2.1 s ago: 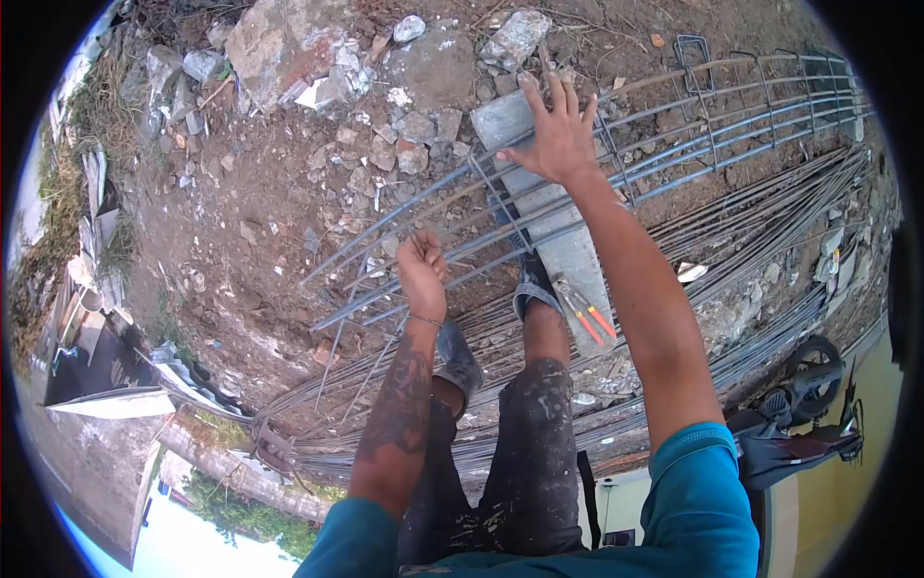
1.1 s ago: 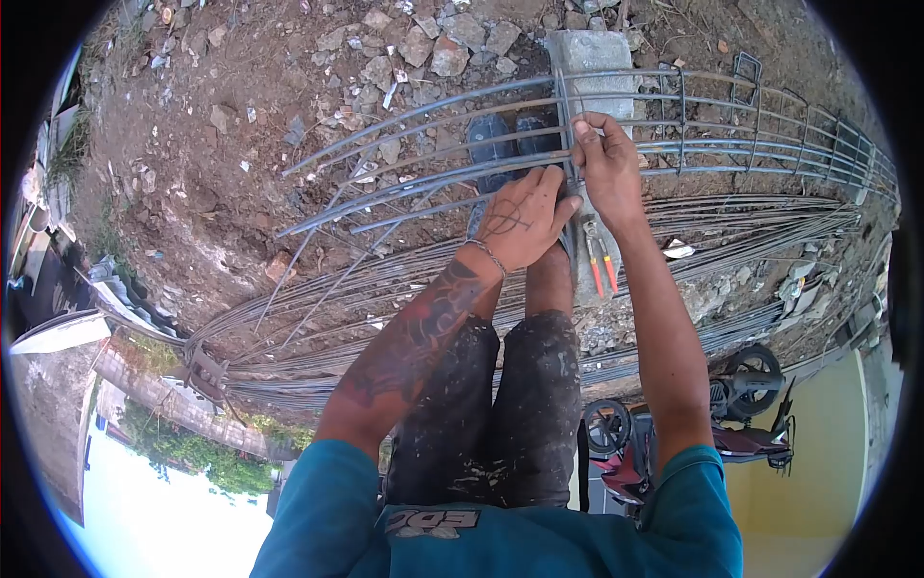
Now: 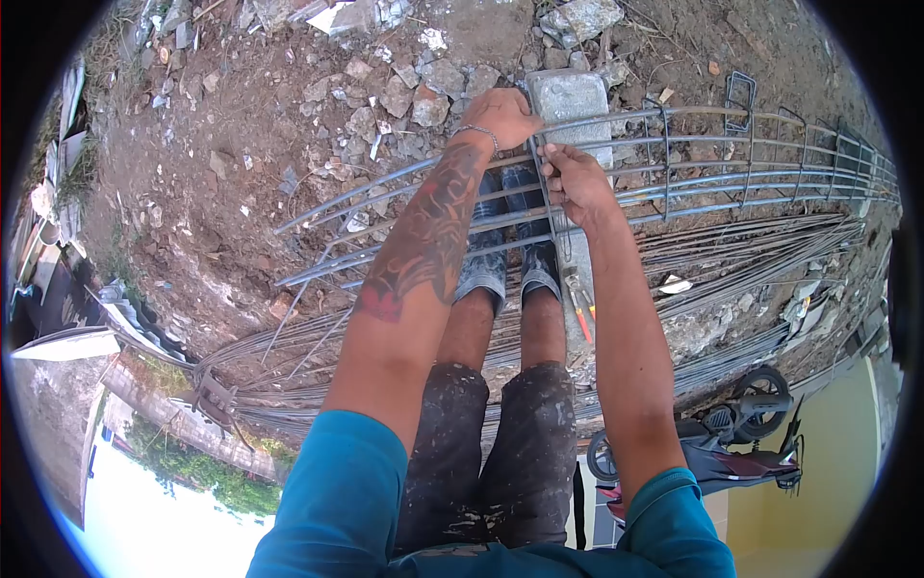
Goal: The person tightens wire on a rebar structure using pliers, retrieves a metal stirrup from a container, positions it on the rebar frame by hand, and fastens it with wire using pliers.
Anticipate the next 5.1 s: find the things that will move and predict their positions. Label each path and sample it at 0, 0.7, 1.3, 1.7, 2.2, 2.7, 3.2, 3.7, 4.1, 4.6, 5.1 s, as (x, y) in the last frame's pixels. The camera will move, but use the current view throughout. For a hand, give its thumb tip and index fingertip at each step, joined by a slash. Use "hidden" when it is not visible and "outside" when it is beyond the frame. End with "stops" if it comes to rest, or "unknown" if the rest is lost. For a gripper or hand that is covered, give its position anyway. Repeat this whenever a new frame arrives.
rectangular metal stirrup: (544, 181) (540, 181) (532, 151) (533, 161) hidden hidden hidden (532, 170) stops
left hand: (535, 118)/(516, 114) (532, 105)/(517, 106) (529, 108)/(526, 107) (535, 114)/(533, 112) (528, 136)/(532, 127) (534, 108)/(533, 108) (527, 140)/(531, 132) (511, 147)/(510, 128) (511, 140)/(508, 122) (520, 124)/(519, 136) (518, 123)/(508, 133)
right hand: (548, 148)/(537, 153) (564, 164)/(561, 158) (532, 147)/(542, 150) (530, 137)/(539, 143) (534, 143)/(540, 138) (534, 140)/(547, 135) (536, 141)/(549, 120) (531, 137)/(533, 124) (532, 137)/(533, 121) (523, 132)/(536, 122) (525, 143)/(544, 122)

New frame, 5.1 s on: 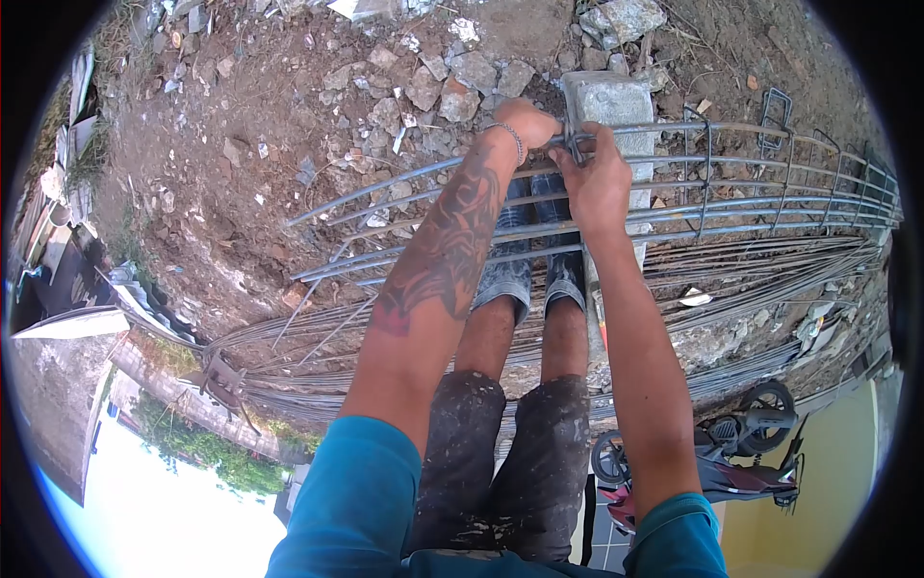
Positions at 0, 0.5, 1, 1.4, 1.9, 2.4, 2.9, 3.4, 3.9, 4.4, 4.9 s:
left hand: (555, 128)/(543, 137) (558, 128)/(554, 124) (551, 123)/(551, 122) (556, 117)/(550, 117) (558, 120)/(553, 116) (559, 121)/(556, 118) (558, 125)/(559, 120) (561, 127)/(560, 122) (564, 129)/(563, 122) (563, 127)/(562, 121) (568, 152)/(569, 135)
right hand: (566, 153)/(587, 131) (591, 162)/(600, 154) (585, 144)/(597, 124) (566, 150)/(564, 119) (567, 139)/(574, 114) (571, 138)/(580, 121) (564, 143)/(582, 116) (589, 161)/(603, 142) (581, 171)/(587, 153) (590, 166)/(591, 157) (592, 131)/(597, 133)

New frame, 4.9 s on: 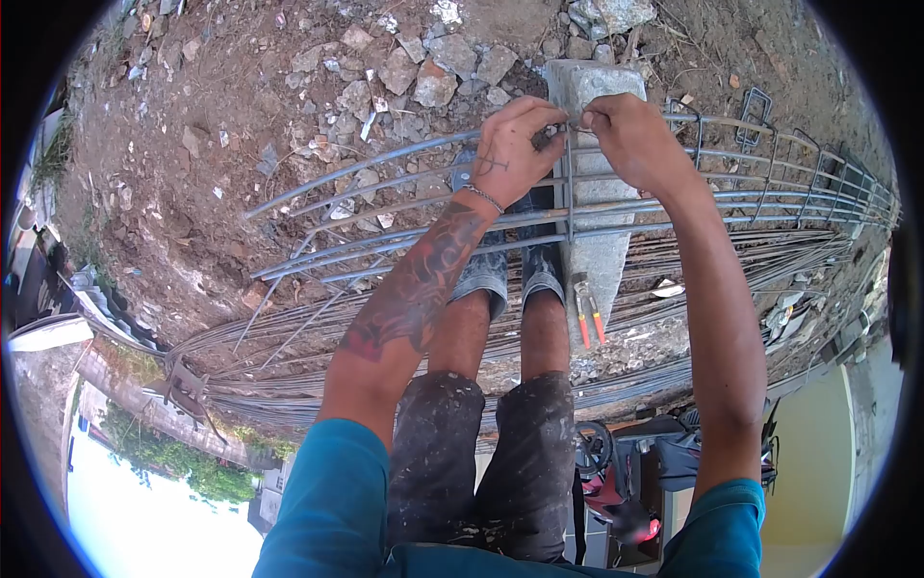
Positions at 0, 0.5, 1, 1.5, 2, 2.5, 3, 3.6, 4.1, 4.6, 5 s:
orange-handled pliers: (588, 308) (588, 308) (588, 308) (588, 308) (588, 308) (588, 308) (588, 308) (583, 305) (618, 284) (614, 208) (600, 193)
thin tie wire: (575, 120) (564, 79) (562, 119) (565, 112) (565, 126) (569, 124) (563, 130) (556, 133) (557, 133) (556, 130) (546, 127)
left hand: (563, 137)/(566, 119) (574, 111)/(553, 109) (570, 104)/(551, 104) (573, 98)/(551, 94) (545, 107)/(534, 67) (557, 125)/(545, 116) (570, 150)/(570, 148) (542, 157)/(541, 153) (547, 157)/(548, 155) stops
right hand: (591, 115)/(593, 118) (557, 54)/(572, 55) (567, 123)/(551, 133) (571, 123)/(560, 135) (571, 125)/(557, 133) (576, 126)/(563, 133) (554, 116)/(573, 132) (582, 324)/(600, 315) (605, 303)/(609, 307) (622, 218)/(636, 239) (607, 197)/(623, 216)

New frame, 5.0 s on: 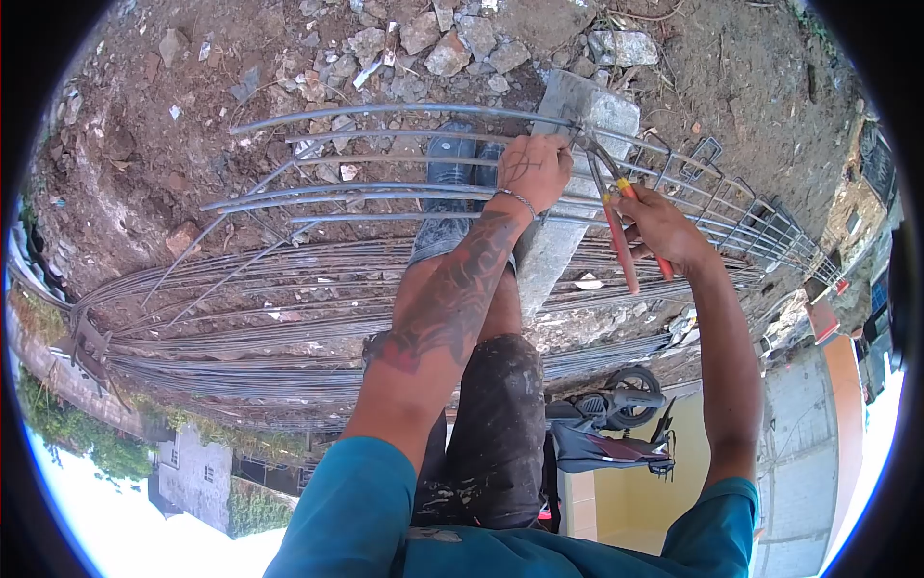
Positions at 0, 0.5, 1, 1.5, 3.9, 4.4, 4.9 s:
orange-handled pliers: (615, 192) (621, 175) (639, 169) (644, 172) (641, 49) (670, 104) (686, 97)
left hand: (567, 153)/(564, 152) (633, 150)/(635, 183) (608, 110)/(626, 133) (618, 116)/(622, 138) (647, 53)/(625, 41) (668, 115)/(656, 105) (677, 129)/(662, 122)
right hand: (615, 196)/(616, 212) (631, 204)/(637, 185) (673, 208)/(678, 194) (664, 226)/(666, 212) outside/(638, 12) (725, 22)/(714, 44) (750, 85)/(707, 63)

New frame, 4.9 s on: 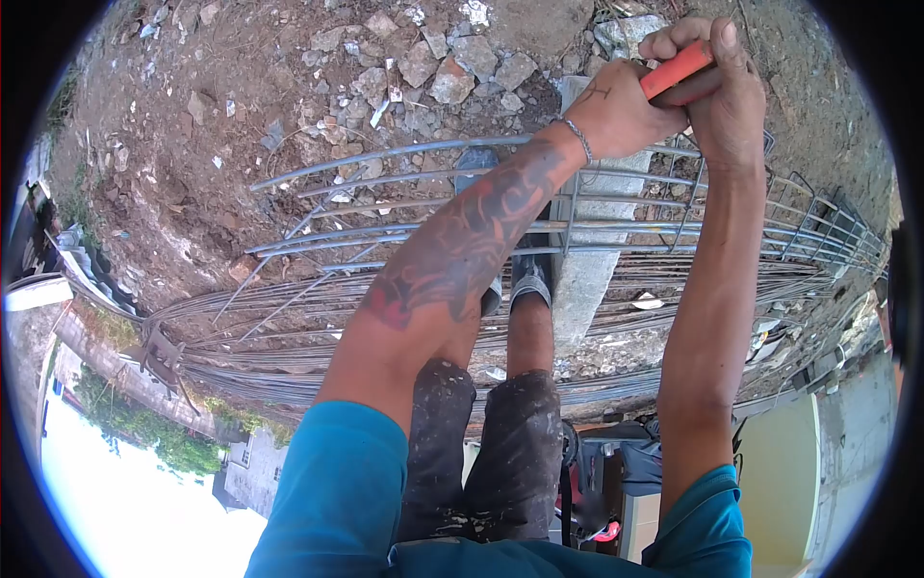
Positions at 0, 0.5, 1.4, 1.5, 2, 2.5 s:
orange-handled pliers: (664, 81) (643, 74) (611, 95) (616, 116) (629, 78) (651, 84)
left hand: (681, 126)/(662, 120) (669, 135)/(652, 122) (649, 128)/(630, 111) (661, 113)/(630, 97) (637, 84)/(621, 86) (663, 99)/(641, 82)
right hand: (745, 39)/(688, 26) (634, 14)/(624, 35) (604, 32)/(600, 72) outside/(625, 15) outside outside

